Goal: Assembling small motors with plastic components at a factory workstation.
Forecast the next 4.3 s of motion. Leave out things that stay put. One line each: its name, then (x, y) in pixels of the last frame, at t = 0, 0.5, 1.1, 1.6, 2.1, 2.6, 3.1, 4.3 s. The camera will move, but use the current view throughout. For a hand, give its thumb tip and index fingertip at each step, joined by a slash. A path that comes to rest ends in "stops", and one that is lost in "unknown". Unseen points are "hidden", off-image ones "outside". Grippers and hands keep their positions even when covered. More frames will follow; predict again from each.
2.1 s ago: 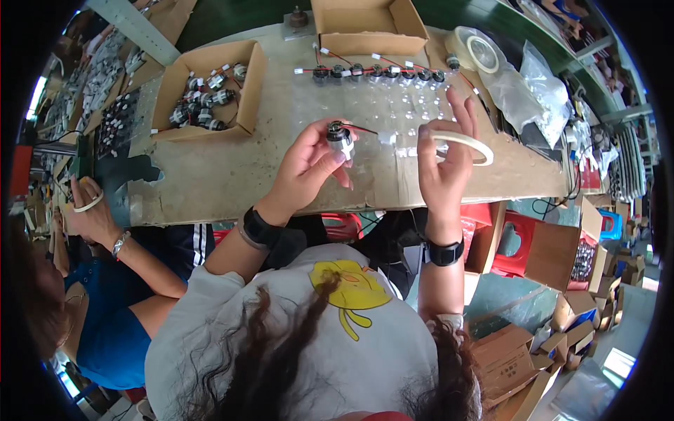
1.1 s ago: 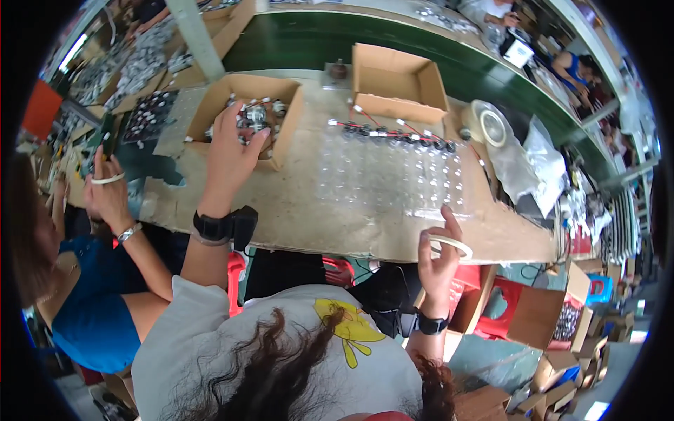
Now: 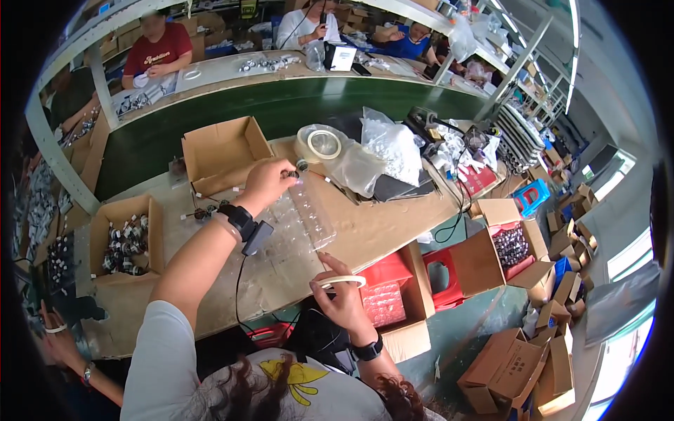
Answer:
roll of narrow white tape: (340, 282) (324, 244) (316, 253) (297, 260) (293, 260) (293, 265) stops
small motor with wire lead: (289, 174) (278, 241) (278, 238) (251, 254) (255, 254) (254, 256) (241, 263) (249, 271)
left hand: (295, 183)/(292, 175) (271, 247)/(275, 230) (258, 265)/(253, 255) (253, 257)/(262, 251) (259, 268)/(260, 245) (260, 268)/(255, 245) (254, 271)/(254, 250) (262, 270)/(256, 264)
right hand: (316, 284)/(317, 279) (286, 252)/(295, 228) (284, 248)/(295, 232) (273, 261)/(271, 251) (267, 263)/(265, 257) (269, 266)/(265, 256) (271, 264)/(267, 258) (274, 264)/(269, 257)

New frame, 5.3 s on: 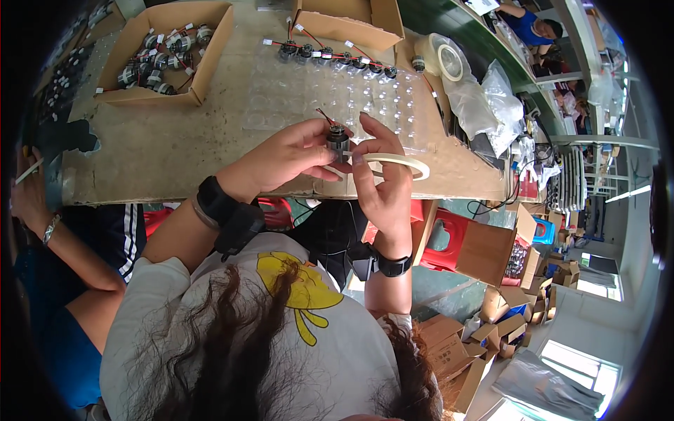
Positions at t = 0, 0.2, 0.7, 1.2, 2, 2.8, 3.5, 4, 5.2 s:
roll of narrow white tape: (394, 165) (394, 164) (392, 162) (392, 159) (387, 146) (407, 125) (404, 153) (403, 158) (400, 157)
small motor with wire lead: (338, 143) (340, 143) (337, 141) (337, 136) (331, 131) (336, 139) (328, 142) stops
left hand: (332, 150)/(351, 134) (335, 150)/(350, 133) (333, 153)/(347, 135) (332, 147)/(345, 131) (334, 139)/(344, 124) (332, 145)/(340, 127) stops
right hand: (360, 158)/(359, 150) (358, 157)/(357, 150) (356, 159)/(355, 150) (352, 150)/(356, 140) (354, 138)/(353, 127) (374, 134)/(376, 123) (360, 141)/(365, 132) stops

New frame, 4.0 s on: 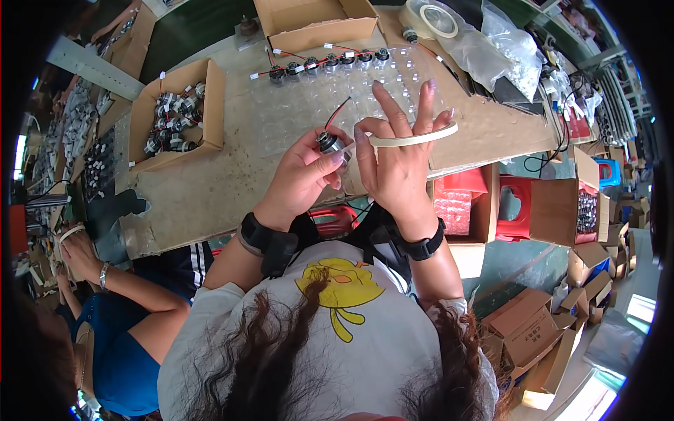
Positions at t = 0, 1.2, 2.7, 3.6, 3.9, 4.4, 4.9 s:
roll of narrow white tape: (413, 136) (410, 136) (410, 138) (404, 134) (398, 138) (400, 133) (392, 133)
left hand: (334, 155)/(343, 131) (332, 153)/(344, 132) (326, 149)/(334, 133) (320, 154)/(334, 133) (323, 156)/(335, 134) stops
right hand: (362, 135)/(365, 129) (364, 134)/(368, 126) (365, 134)/(368, 131) (361, 136)/(362, 133) (354, 138)/(358, 134) (357, 144)/(360, 137) (353, 152)/(355, 144)

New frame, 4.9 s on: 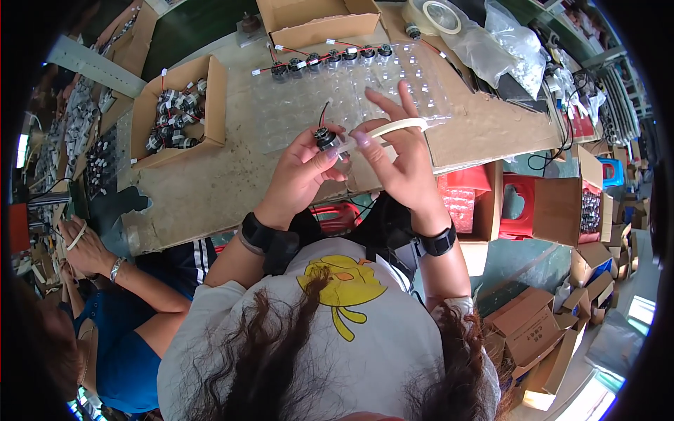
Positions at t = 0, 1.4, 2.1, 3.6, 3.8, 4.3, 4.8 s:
roll of narrow white tape: (394, 128) (399, 127) (404, 126) (390, 148) stops
right hand: (354, 148)/(356, 140) (356, 134)/(363, 126) (362, 132)/(365, 128) (352, 143)/(354, 138) (360, 159)/(353, 149) (360, 164)/(357, 157) (352, 158)/(350, 153)

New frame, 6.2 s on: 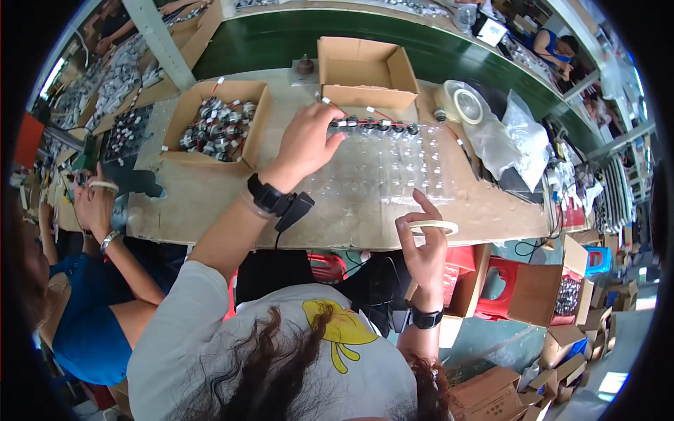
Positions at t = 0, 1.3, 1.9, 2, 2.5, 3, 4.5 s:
roll of narrow white tape: (430, 228) (442, 204) (413, 212) (414, 207) (411, 195) (411, 197) (400, 191)
small motor with wire lead: (412, 129) (406, 177) (376, 169) (369, 172) (364, 180) (367, 176) (350, 179)
left hand: (341, 137)/(340, 119) (398, 174)/(399, 159) (374, 183)/(383, 170) (366, 178)/(379, 163) (363, 196)/(374, 162) (363, 194)/(369, 160) (341, 186)/(355, 165)
right hand: (401, 224)/(402, 220) (402, 193)/(427, 174) (383, 190)/(392, 178) (381, 193)/(389, 181) (381, 197)/(378, 187) (384, 192)/(380, 185) (368, 190)/(367, 185)

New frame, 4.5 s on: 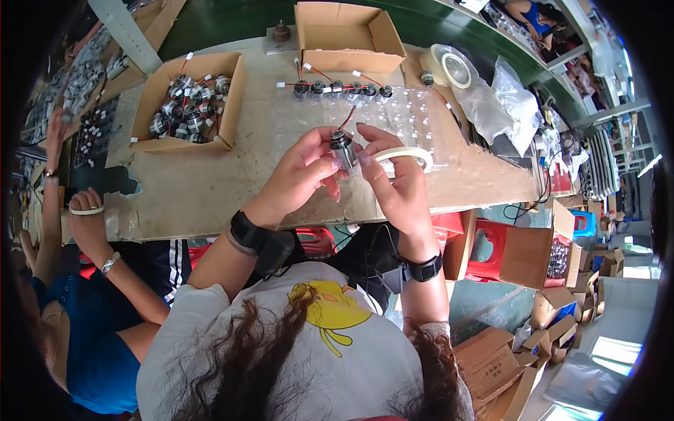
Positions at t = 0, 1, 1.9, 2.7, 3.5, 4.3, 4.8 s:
roll of narrow white tape: (400, 159) (396, 168) (404, 165) (411, 159) (419, 159) (416, 155) (402, 165)
small motor with wire lead: (343, 148) (338, 150) (347, 155) (346, 161) (346, 164) stops
left hand: (335, 157)/(347, 133) (340, 164)/(343, 136) (343, 166)/(350, 140) (347, 172)/(348, 148) (343, 175)/(345, 149) stops
right hand: (366, 159)/(363, 154) (358, 156)/(362, 148) (366, 155)/(370, 145) (371, 152)/(375, 148) (376, 151)/(382, 153) (373, 162)/(378, 157) (360, 159)/(366, 156)

